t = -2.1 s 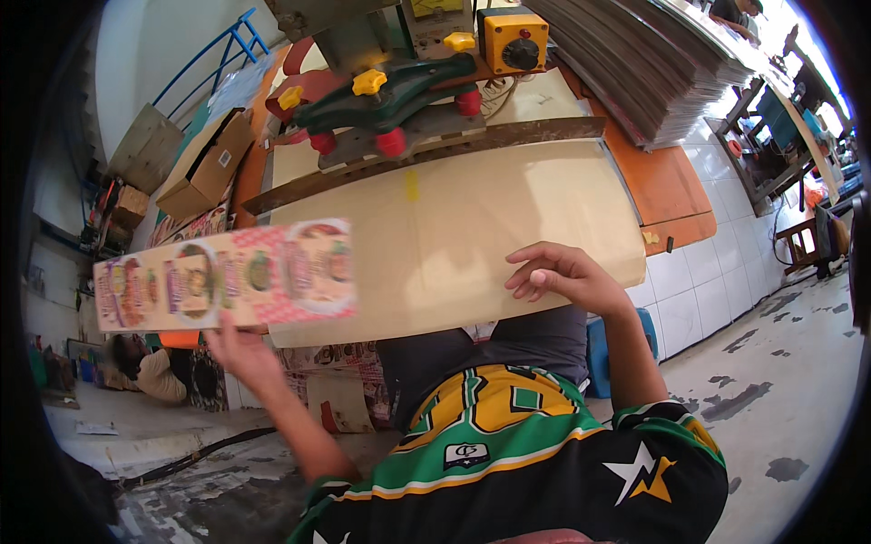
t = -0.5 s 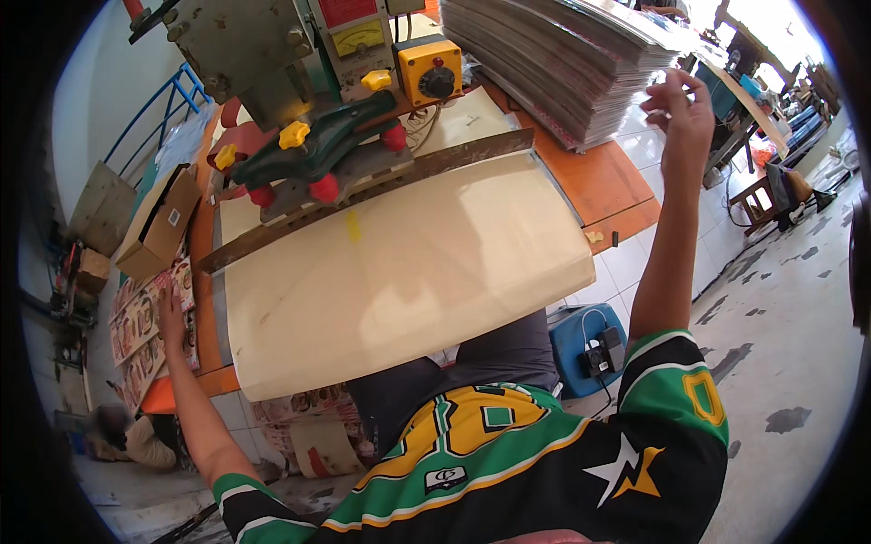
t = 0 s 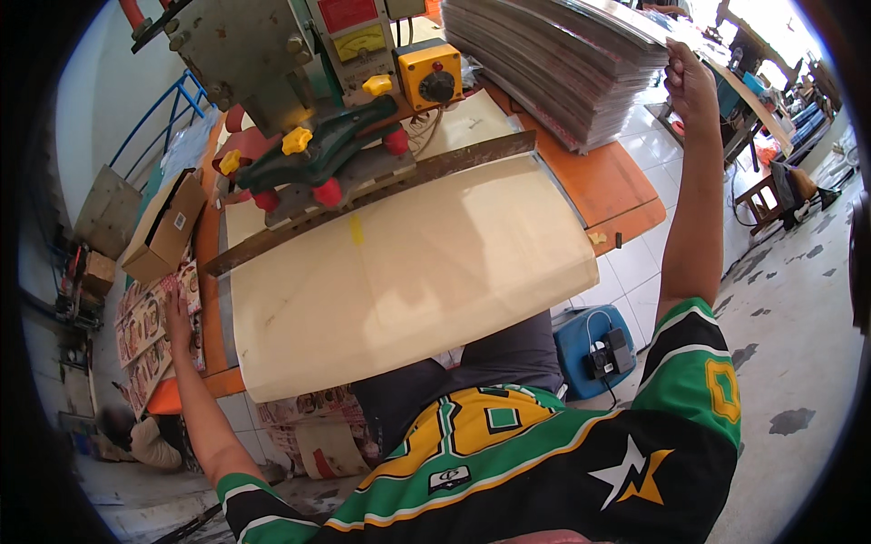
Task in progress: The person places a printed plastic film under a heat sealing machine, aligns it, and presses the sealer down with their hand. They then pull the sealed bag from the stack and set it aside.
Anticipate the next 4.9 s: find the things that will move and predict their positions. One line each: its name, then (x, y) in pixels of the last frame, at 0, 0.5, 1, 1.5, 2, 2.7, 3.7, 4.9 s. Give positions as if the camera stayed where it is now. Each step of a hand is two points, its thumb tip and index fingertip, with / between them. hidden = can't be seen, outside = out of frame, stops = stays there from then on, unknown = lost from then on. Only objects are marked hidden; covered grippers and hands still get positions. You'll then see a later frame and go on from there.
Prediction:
printed food card in clear plastic sleeve: (619, 16) (631, 26) (665, 45) (566, 67) (410, 243) (401, 274) (396, 271) (387, 245)
left hand: (180, 296)/(174, 285) (181, 296)/(173, 284) (180, 296)/(166, 287) (151, 309)/(141, 302) (201, 345)/(221, 310) (212, 322)/(215, 298) (205, 304)/(211, 301) (247, 297)/(250, 281)
right hand: (671, 38)/(672, 51) (722, 86)/(702, 94) (722, 134)/(716, 117) (728, 192)/(723, 171) (625, 172)/(604, 155) (542, 181)/(520, 170) (526, 190)/(513, 185) (517, 192)/(513, 181)

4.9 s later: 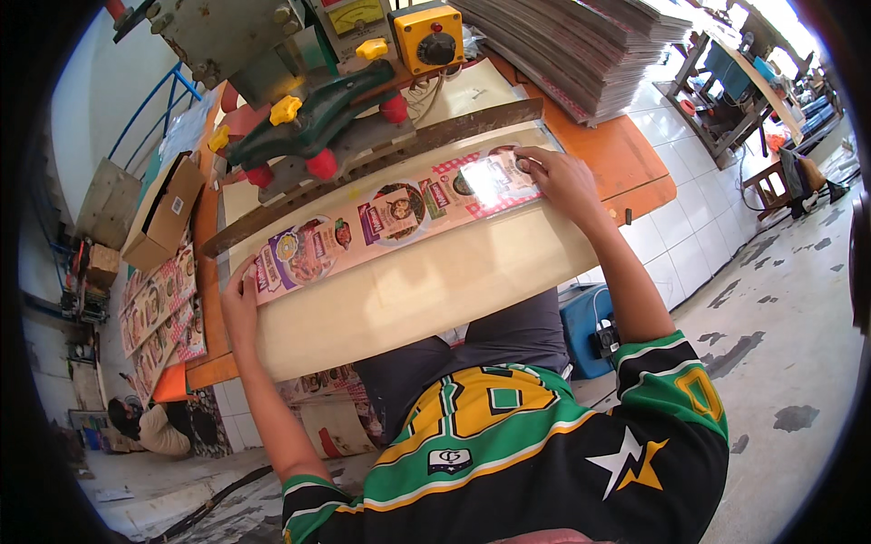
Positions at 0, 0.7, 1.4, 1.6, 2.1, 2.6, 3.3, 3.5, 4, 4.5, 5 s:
left hand: (250, 275)/(252, 259) (249, 259)/(250, 250) (250, 257)/(250, 248) (253, 256)/(252, 247) (251, 257)/(252, 249) (250, 257)/(250, 248) (249, 258)/(249, 249) (250, 268)/(250, 258) (255, 289)/(251, 276) stops

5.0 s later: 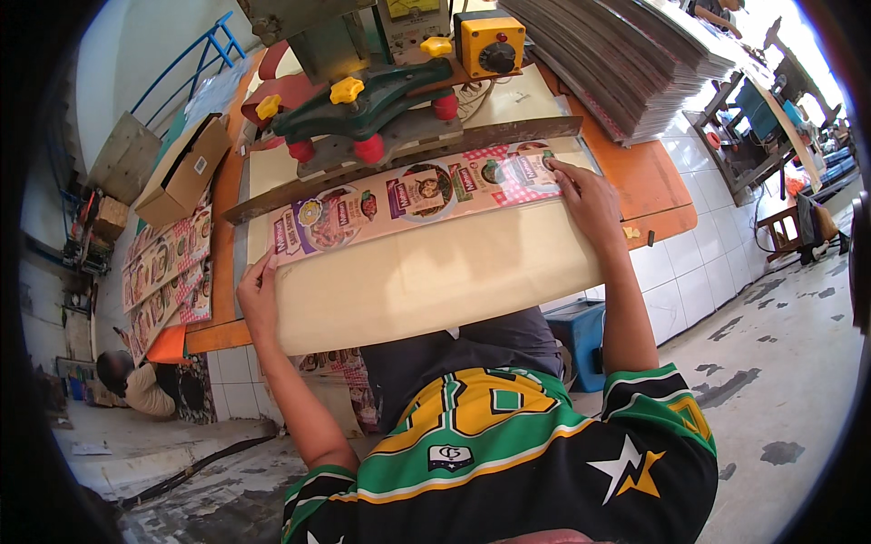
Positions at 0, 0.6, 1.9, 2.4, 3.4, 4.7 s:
left hand: (272, 259)/(269, 247) (272, 259)/(269, 247) (272, 258)/(269, 246) (272, 258)/(269, 247) (275, 229)/(272, 214) (268, 229)/(267, 216)
right hand: (559, 175)/(556, 165) (560, 175)/(556, 165) (560, 174)/(555, 162) (560, 175)/(557, 164) (547, 154)/(547, 147) (554, 155)/(551, 132)

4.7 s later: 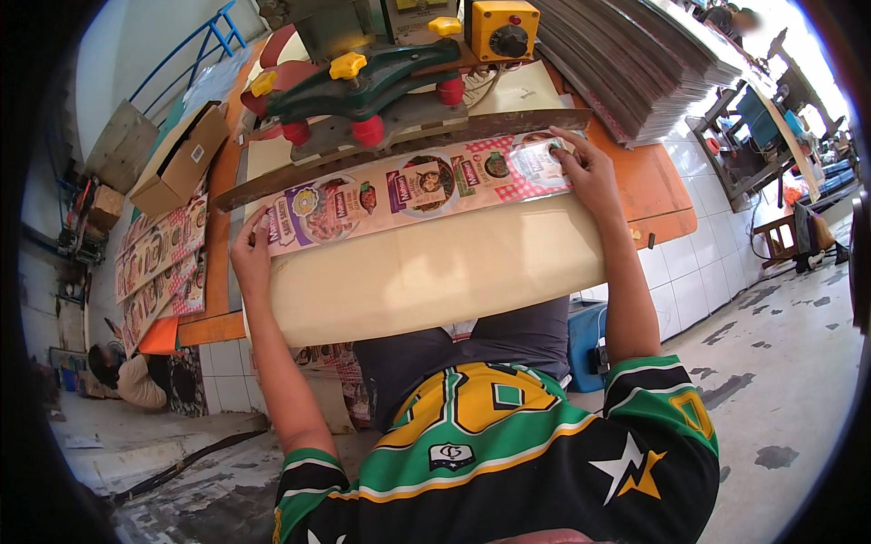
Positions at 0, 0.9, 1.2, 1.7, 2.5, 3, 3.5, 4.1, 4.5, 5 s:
printed food card in clear plastic sleeve: (414, 188) (415, 194) (419, 188) (405, 189) (403, 187) (403, 192) (394, 213) (373, 223) (386, 221) (387, 219)
left hand: (264, 220)/(263, 206) (262, 224)/(259, 208) (257, 224)/(242, 204) (226, 230)/(205, 217) (220, 234)/(199, 226) (213, 241)/(197, 232) (201, 247)/(190, 242) (484, 190)/(470, 164) (569, 170)/(554, 169) (578, 166)/(572, 167)
right hand: (557, 153)/(555, 130) (568, 151)/(565, 127) (574, 155)/(562, 154) (571, 162)/(557, 162) (567, 169)/(556, 168) (567, 170)/(556, 166) (553, 182)/(542, 179) (532, 193)/(526, 189) (537, 194)/(528, 194) (539, 197)/(530, 176)

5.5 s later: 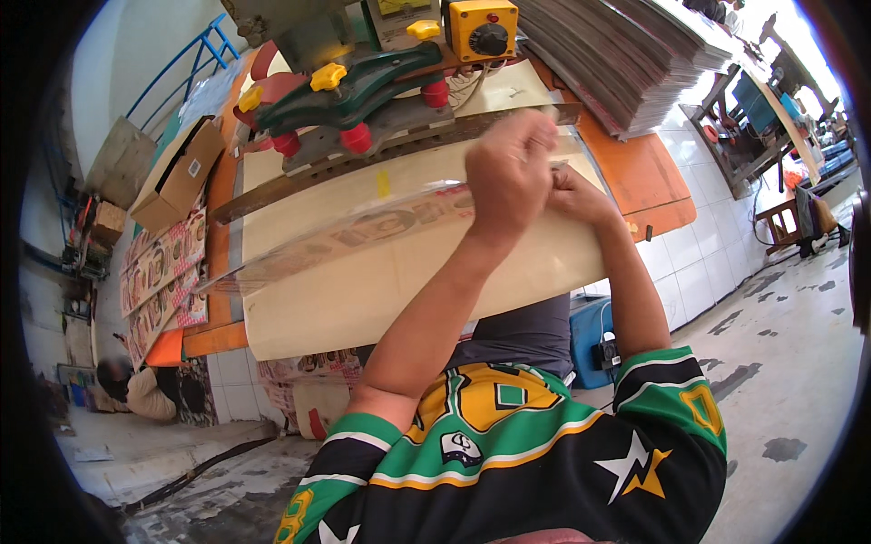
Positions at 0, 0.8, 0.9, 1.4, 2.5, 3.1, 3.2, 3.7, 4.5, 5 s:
printed food card in clear plastic sleeve: (381, 227) (410, 222) (424, 223) (501, 192) (493, 194) (494, 199) stops
thin clear plastic offcut strip: (456, 184) (200, 248) (173, 277) (161, 329) hidden hidden hidden hidden hidden hidden
left hand: (548, 130)/(550, 137) (127, 271)/(132, 247) (113, 300)/(117, 280) (158, 334)/(152, 328) (307, 248)/(296, 232) (293, 234)/(301, 233) (278, 238)/(295, 237) (207, 279)/(213, 275) (325, 373)/(330, 369) (346, 370)/(349, 366)
right hand: (528, 194)/(521, 196) (556, 182)/(545, 174) (578, 182)/(567, 174) (644, 169)/(635, 155) (645, 171)/(634, 156) (645, 172)/(634, 158) (644, 173)/(633, 158) (648, 170)/(638, 154) stops

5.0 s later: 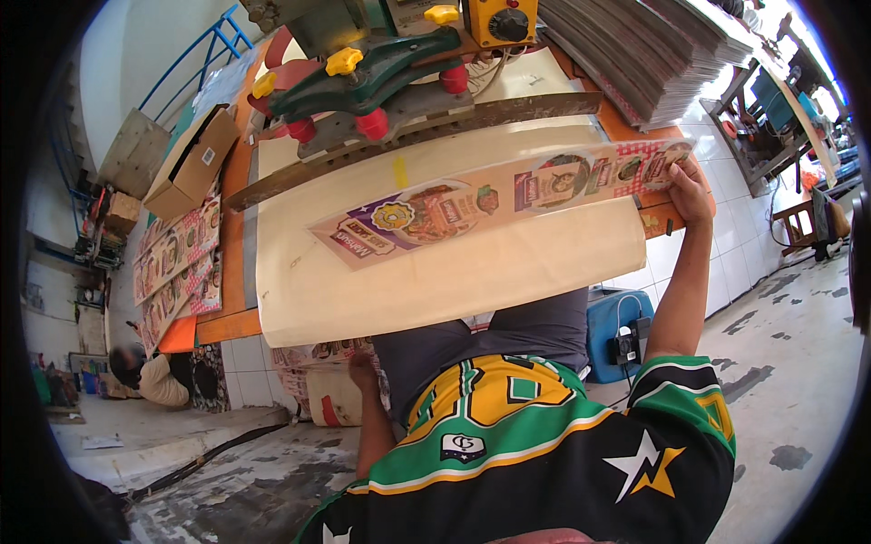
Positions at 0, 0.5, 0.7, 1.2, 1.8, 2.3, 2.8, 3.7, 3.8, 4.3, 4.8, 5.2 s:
printed food card in clear plastic sleeve: (516, 192) (496, 193) (445, 212) (383, 230) (294, 282) (170, 267) (194, 241) (182, 244) (182, 244) (183, 239) (174, 245) (174, 245)
left hand: (361, 358)/(363, 354) (284, 370)/(282, 363) (268, 372)/(264, 365) (249, 355)/(254, 351) (330, 325)/(313, 294) (165, 277)/(169, 271) (200, 249)/(186, 241) (193, 237)/(186, 226) (195, 235)/(188, 223) (187, 234)/(178, 227) (207, 253)/(192, 237) (308, 281)/(301, 261)
right hand: (672, 164)/(659, 149) (647, 177)/(639, 170) (613, 196)/(606, 192) (582, 194)/(553, 199) (487, 269)/(475, 273) (523, 222)/(509, 220) (528, 220)/(515, 222) (527, 221)/(514, 222) (527, 221)/(514, 222) (531, 231)/(518, 231) (708, 79)/(711, 60) (711, 29)/(732, 23)

